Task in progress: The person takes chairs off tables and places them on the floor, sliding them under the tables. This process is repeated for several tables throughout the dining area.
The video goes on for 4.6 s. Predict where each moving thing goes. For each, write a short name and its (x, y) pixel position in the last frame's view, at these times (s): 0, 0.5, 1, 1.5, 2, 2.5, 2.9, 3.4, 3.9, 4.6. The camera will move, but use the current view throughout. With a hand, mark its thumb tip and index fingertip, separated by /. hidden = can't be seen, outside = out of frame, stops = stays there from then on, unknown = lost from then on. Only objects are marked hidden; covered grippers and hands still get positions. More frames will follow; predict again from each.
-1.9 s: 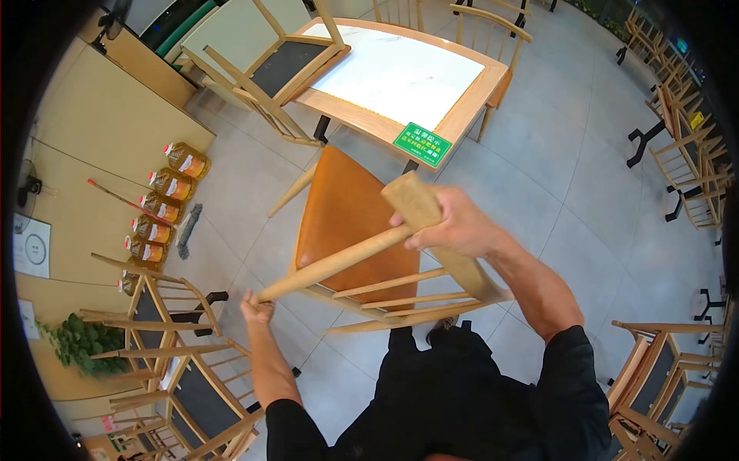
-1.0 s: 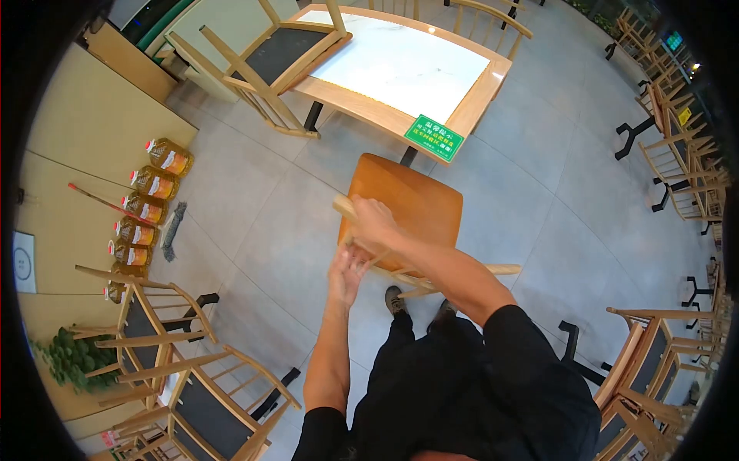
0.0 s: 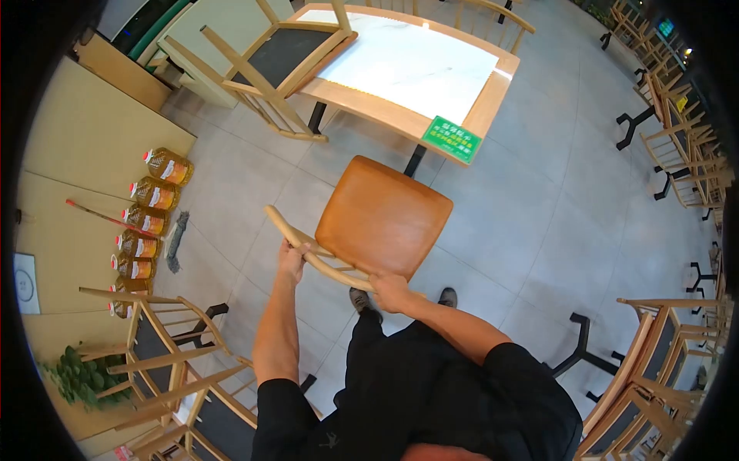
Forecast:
wooden chair with orange seat: (379, 222) (360, 227) (362, 225) (358, 219) (366, 223) (375, 225) stops
wooden chair with orange seat: (281, 60) (281, 60) (281, 60) (281, 60) (281, 60) (281, 60) (286, 58) (282, 66) (189, 96) (195, 174)
left hand: (307, 246)/(298, 234) (293, 260)/(285, 247) (296, 255)/(288, 245) (252, 238)/(259, 238) (197, 177)/(203, 171) (220, 77)/(227, 55) (244, 54)/(239, 56) (180, 34)/(177, 42) (102, 95)/(103, 102) (134, 193)/(140, 192)
right hand: (378, 294)/(376, 284) (349, 308)/(345, 298) (354, 300)/(352, 292) (346, 298)/(349, 293) (361, 311)/(370, 298) (334, 197)/(333, 198) (304, 170)/(312, 170) (286, 141)/(305, 142) (216, 102)/(225, 92) (137, 120)/(142, 116)

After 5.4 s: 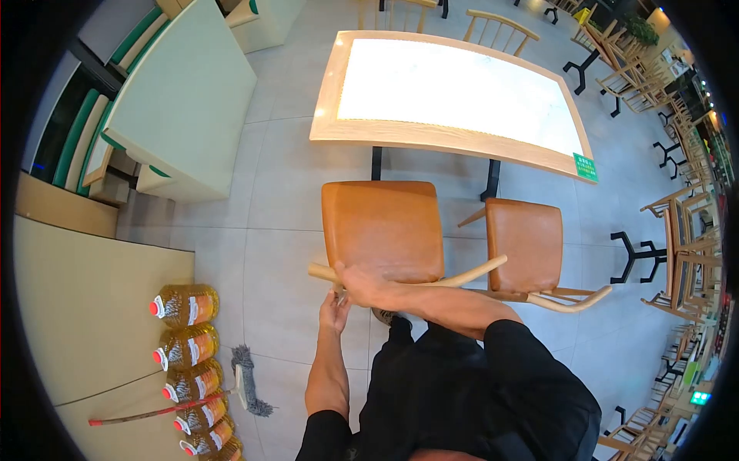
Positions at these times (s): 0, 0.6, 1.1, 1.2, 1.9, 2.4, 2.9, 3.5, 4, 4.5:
wooden chair with orange seat: (383, 236) (371, 248) (365, 247) (366, 245) (377, 244) (391, 249) (394, 246) (408, 250) (418, 247) (418, 247)
left hand: (331, 290)/(338, 284) (296, 302)/(305, 294) (278, 298)/(294, 291) (288, 294)/(299, 294) (302, 292)/(309, 296) (332, 279)/(335, 287) (411, 292)/(398, 303) (453, 302)/(442, 301) (592, 264)/(586, 258) (628, 226)/(625, 220)
right hand: (352, 294)/(346, 275) (303, 311)/(304, 301) (389, 333)/(385, 319) (400, 332)/(393, 320) (413, 325)/(407, 318) (491, 307)/(488, 296) (590, 299)/(589, 293) (592, 306)/(591, 300) (634, 301)/(633, 298) (627, 298)/(627, 300)

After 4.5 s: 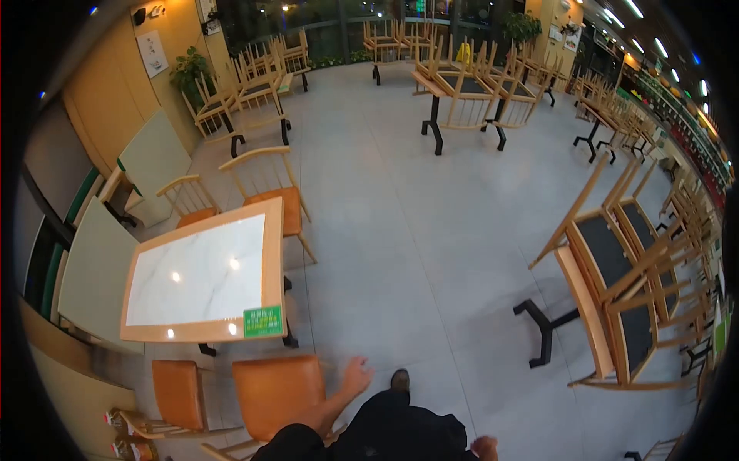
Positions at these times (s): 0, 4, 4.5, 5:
left hand: (373, 369)/(366, 360) (298, 74)/(298, 75) (285, 61)/(283, 61) (287, 64)/(286, 67)
right hand: (474, 435)/(476, 435) (335, 75)/(334, 76) (298, 68)/(298, 68) (282, 75)/(282, 76)

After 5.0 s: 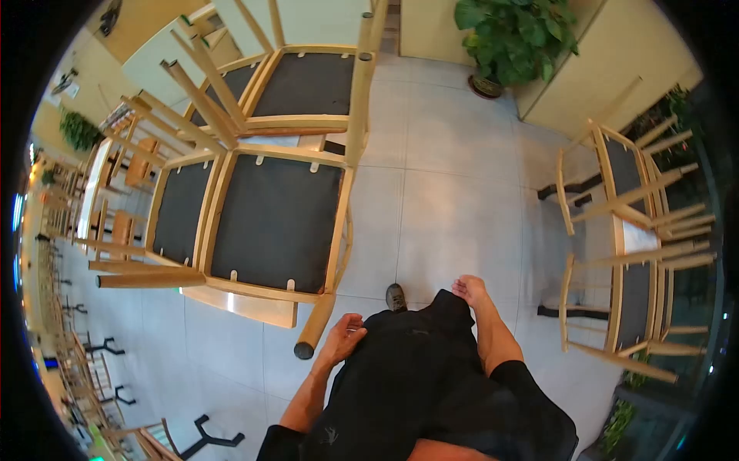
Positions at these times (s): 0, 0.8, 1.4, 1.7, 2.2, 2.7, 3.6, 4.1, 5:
wooden chair with orange seat: (277, 221) (277, 221) (272, 220) (272, 221) (273, 215) (274, 225) (279, 289) (371, 410) (396, 336)
left hand: (364, 332)/(360, 320) (370, 130)/(322, 114) (363, 106)/(359, 115) (362, 110)/(359, 120) (363, 119)/(363, 127) (356, 153)/(361, 165) (349, 282)/(356, 303) outside (448, 396)/(448, 383)
right hand: (461, 278)/(459, 277) (428, 184)/(430, 186) (466, 192)/(466, 195) (458, 186)/(457, 189) (448, 182)/(447, 184) (410, 191)/(409, 190) (422, 213)/(411, 214) (393, 220)/(369, 229) (446, 366)/(431, 371)

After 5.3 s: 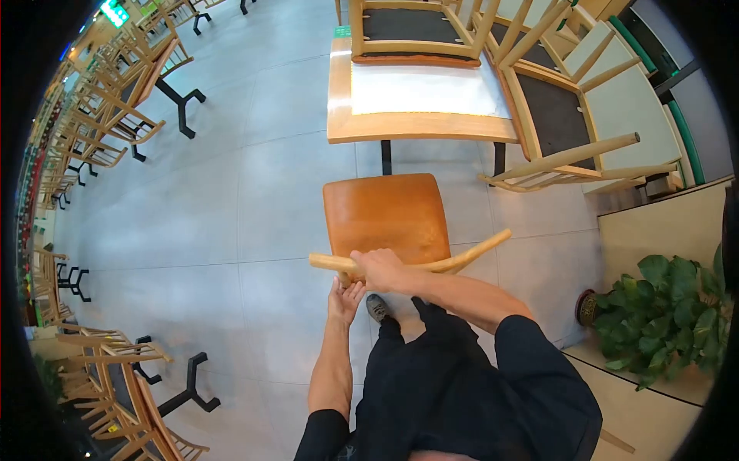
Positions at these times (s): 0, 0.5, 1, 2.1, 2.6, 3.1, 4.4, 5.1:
wooden chair with orange seat: (387, 225) (395, 235) (405, 239) (455, 225) stops
wooden chair with orange seat: (554, 118) (554, 118) (554, 118) (554, 118) (555, 124) (562, 120) (581, 132) (601, 169)
left hand: (333, 278)/(350, 279) (337, 286)/(353, 282) (340, 297)/(355, 293) (621, 219)/(619, 195) (649, 180)/(646, 174) (650, 166)/(650, 168) (675, 160)/(673, 163) (718, 187)/(716, 192)
right hand: (363, 280)/(361, 263) (368, 307)/(361, 295) (381, 317)/(373, 305) (563, 325)/(562, 326) (594, 273)/(594, 272) (607, 221)/(605, 221) (600, 219)/(594, 213) (643, 207)/(636, 201)

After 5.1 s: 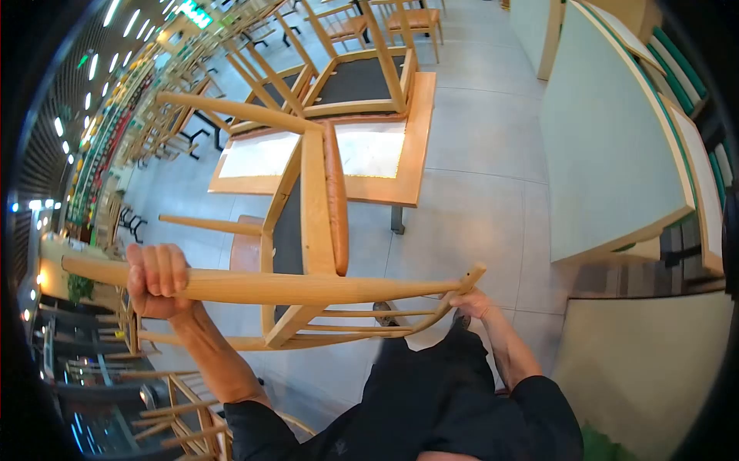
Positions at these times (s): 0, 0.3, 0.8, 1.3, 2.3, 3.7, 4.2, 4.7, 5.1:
wooden chair with orange seat: (303, 225) (290, 282) (297, 325) (343, 309) (357, 290) (360, 289) (354, 270) (354, 270) hidden
left hand: (135, 270)/(142, 282) (123, 340)/(132, 350) (200, 403)/(212, 405) (284, 374)/(303, 369) (284, 343)/(297, 333) (309, 340)/(291, 341) (419, 242)/(402, 235) (474, 97)/(468, 94) (455, 28)/(445, 25)
right hand: (453, 304)/(443, 288) (477, 262)/(458, 239) (402, 300)/(382, 277) (324, 348)/(314, 334) (291, 337)/(290, 326) (509, 331)/(510, 328) (553, 247)/(552, 248) (561, 217)/(559, 217) (541, 176)/(540, 179)

